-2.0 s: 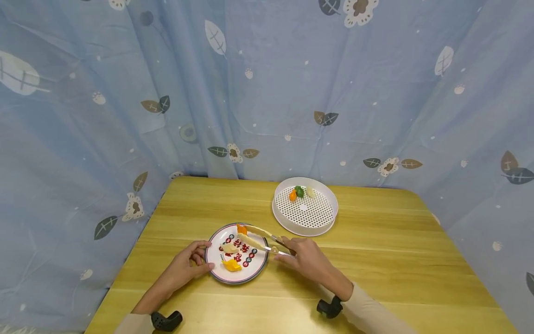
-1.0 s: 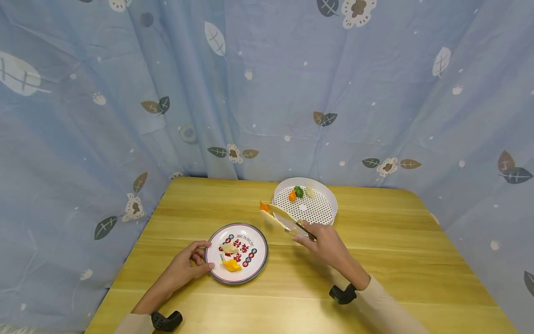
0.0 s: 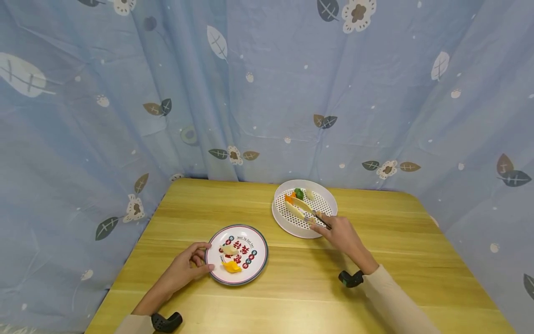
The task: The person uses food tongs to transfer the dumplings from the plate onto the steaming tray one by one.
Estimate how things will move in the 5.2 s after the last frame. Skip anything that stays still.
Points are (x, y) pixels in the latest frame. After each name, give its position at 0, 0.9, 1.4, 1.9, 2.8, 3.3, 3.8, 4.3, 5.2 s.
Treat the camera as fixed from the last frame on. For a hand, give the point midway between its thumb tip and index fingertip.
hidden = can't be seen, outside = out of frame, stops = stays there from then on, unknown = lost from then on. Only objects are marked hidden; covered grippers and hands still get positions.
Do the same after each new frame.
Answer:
food tongs with cream tips: (308, 213) (307, 214) (298, 219) (280, 233) (263, 253) (260, 256) (259, 256) (268, 246) (305, 223)
white dumpling: (229, 250) (229, 250) (229, 250) (229, 250) (229, 250) (229, 250) (230, 248) (239, 236) (281, 208)
right hand: (312, 220) (310, 220) (299, 224) (288, 246) (271, 259) (266, 260) (265, 259) (274, 252) (311, 229)

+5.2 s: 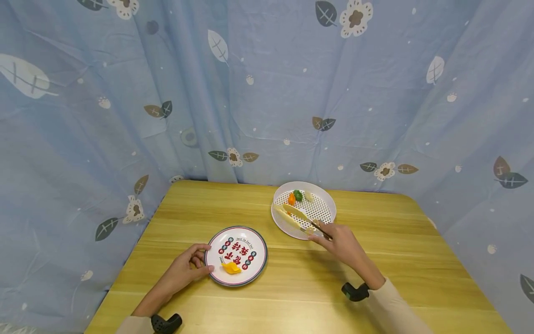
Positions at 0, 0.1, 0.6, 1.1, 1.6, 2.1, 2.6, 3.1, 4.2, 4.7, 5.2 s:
food tongs with cream tips: (304, 224) (310, 224) (320, 221) (324, 218) (323, 217) (311, 220) (294, 230) (279, 239) (265, 268) (263, 271) (262, 271)
white dumpling: (280, 209) (285, 206) (298, 205) (303, 207) stops
right hand: (310, 230) (314, 229) (324, 227) (327, 225) (326, 223) (314, 226) (297, 237) (289, 254) (274, 276) stops

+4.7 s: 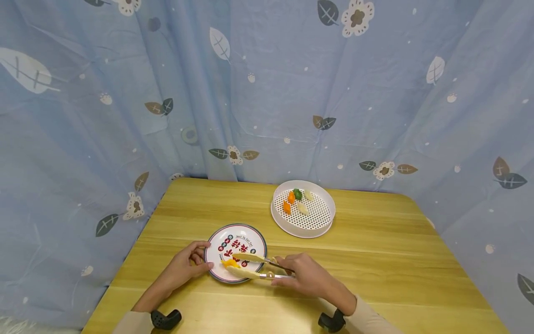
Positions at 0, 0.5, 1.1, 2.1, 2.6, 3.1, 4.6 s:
food tongs with cream tips: (262, 268) (262, 268) (271, 254) (310, 226) (321, 225) (322, 223) (304, 230)
yellow dumpling: (230, 263) (230, 263) (240, 245) (283, 209) (296, 209) (300, 210) (301, 215)
right hand: (269, 273) (270, 274) (279, 261) (316, 233) (326, 232) (325, 231) (311, 236)

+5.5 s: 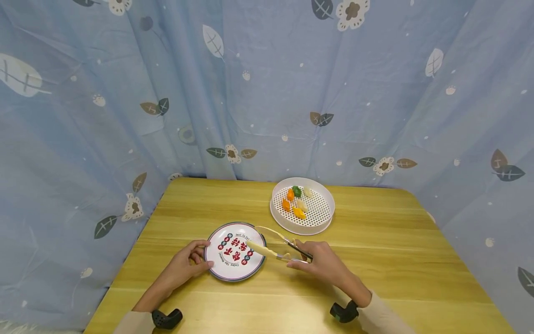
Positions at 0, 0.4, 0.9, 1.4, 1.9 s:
food tongs with cream tips: (281, 249) (274, 254) (272, 256) (272, 257) hidden

